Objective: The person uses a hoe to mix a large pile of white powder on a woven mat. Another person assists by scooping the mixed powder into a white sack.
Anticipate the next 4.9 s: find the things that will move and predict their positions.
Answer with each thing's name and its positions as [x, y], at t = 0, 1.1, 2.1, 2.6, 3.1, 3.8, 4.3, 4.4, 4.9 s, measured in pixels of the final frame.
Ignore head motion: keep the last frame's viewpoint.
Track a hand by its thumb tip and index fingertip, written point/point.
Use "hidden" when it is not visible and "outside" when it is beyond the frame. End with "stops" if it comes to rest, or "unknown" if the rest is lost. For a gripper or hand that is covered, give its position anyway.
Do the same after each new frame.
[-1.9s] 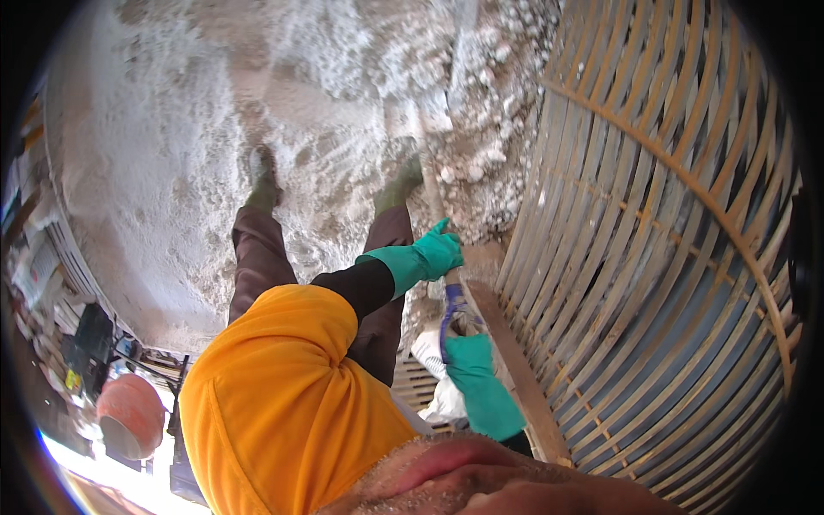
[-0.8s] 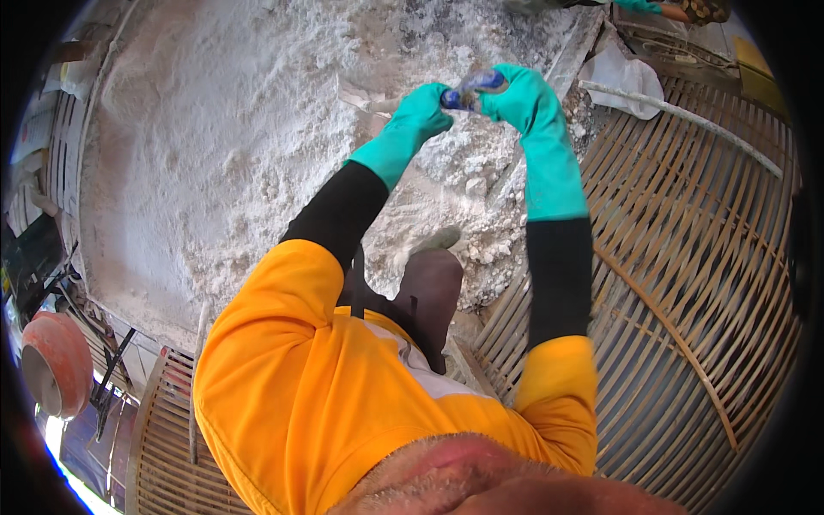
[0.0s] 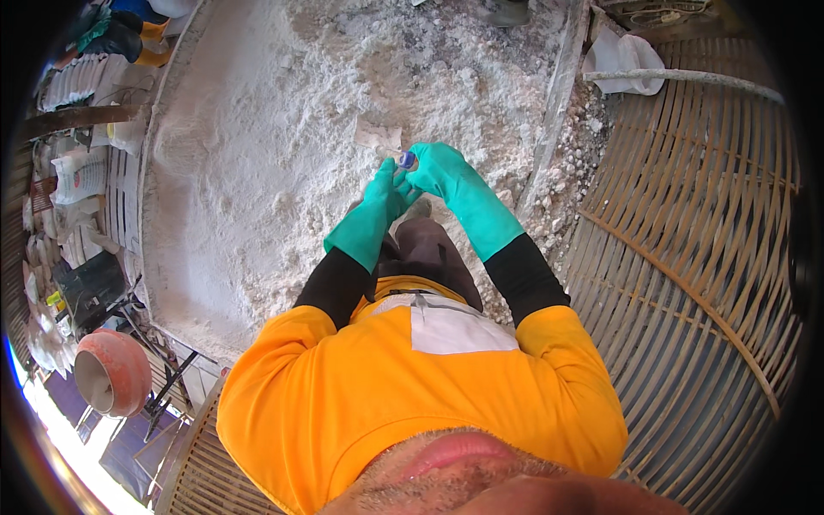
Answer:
shovel with wooden shaft and blue grip: [389, 151] [394, 159] [410, 182] [434, 168] [389, 164] [409, 140] [408, 119] [403, 101] [379, 135]
left hand: [391, 158]/[402, 162] [406, 169]/[424, 173] [435, 205]/[437, 208] [454, 200]/[446, 199] [394, 176]/[400, 180] [416, 137]/[424, 144] [427, 138]/[435, 142] [417, 128]/[424, 130] [399, 165]/[401, 168]
right hand: [410, 174]/[412, 163] [411, 210]/[411, 199] [431, 234]/[435, 226] [450, 231]/[450, 222] [394, 213]/[400, 204] [420, 155]/[425, 150] [429, 131]/[432, 132] [416, 110]/[421, 107] [383, 186]/[391, 176]

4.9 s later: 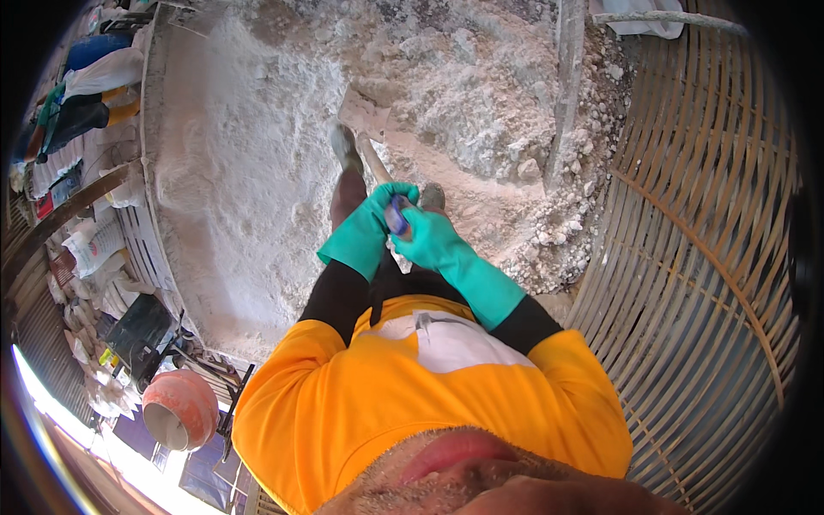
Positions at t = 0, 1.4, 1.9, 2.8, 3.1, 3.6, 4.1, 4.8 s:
shovel with wooden shaft and blue grip: [377, 167] [378, 196] [386, 173] [347, 218] [360, 204] [395, 176] [381, 157] [369, 125]
left hand: [409, 190]/[411, 195] [406, 251]/[406, 250] [405, 211]/[406, 212] [381, 210]/[386, 206] [398, 198]/[402, 196] [416, 169]/[422, 165] [421, 168]/[426, 166] [396, 126]/[401, 124]
right hand: [394, 237]/[401, 221] [394, 285]/[399, 269] [397, 266]/[394, 256] [382, 283]/[381, 272] [399, 265]/[402, 250] [442, 227]/[440, 208] [438, 217]/[437, 204] [389, 144]/[392, 132]

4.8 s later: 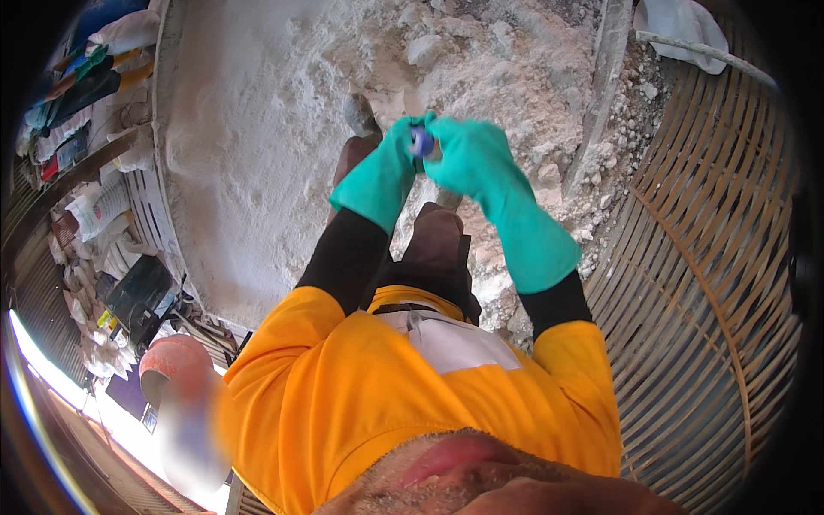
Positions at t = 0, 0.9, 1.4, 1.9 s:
shovel with wooden shaft and blue grip: [406, 126] [389, 190] [406, 188] [419, 286]
left hand: [431, 125]/[436, 124] [413, 247]/[412, 241] [424, 210]/[427, 208] [448, 256]/[453, 257]
right hand: [430, 158]/[435, 144] [412, 308]/[408, 306] [430, 292]/[429, 284] [454, 376]/[448, 365]

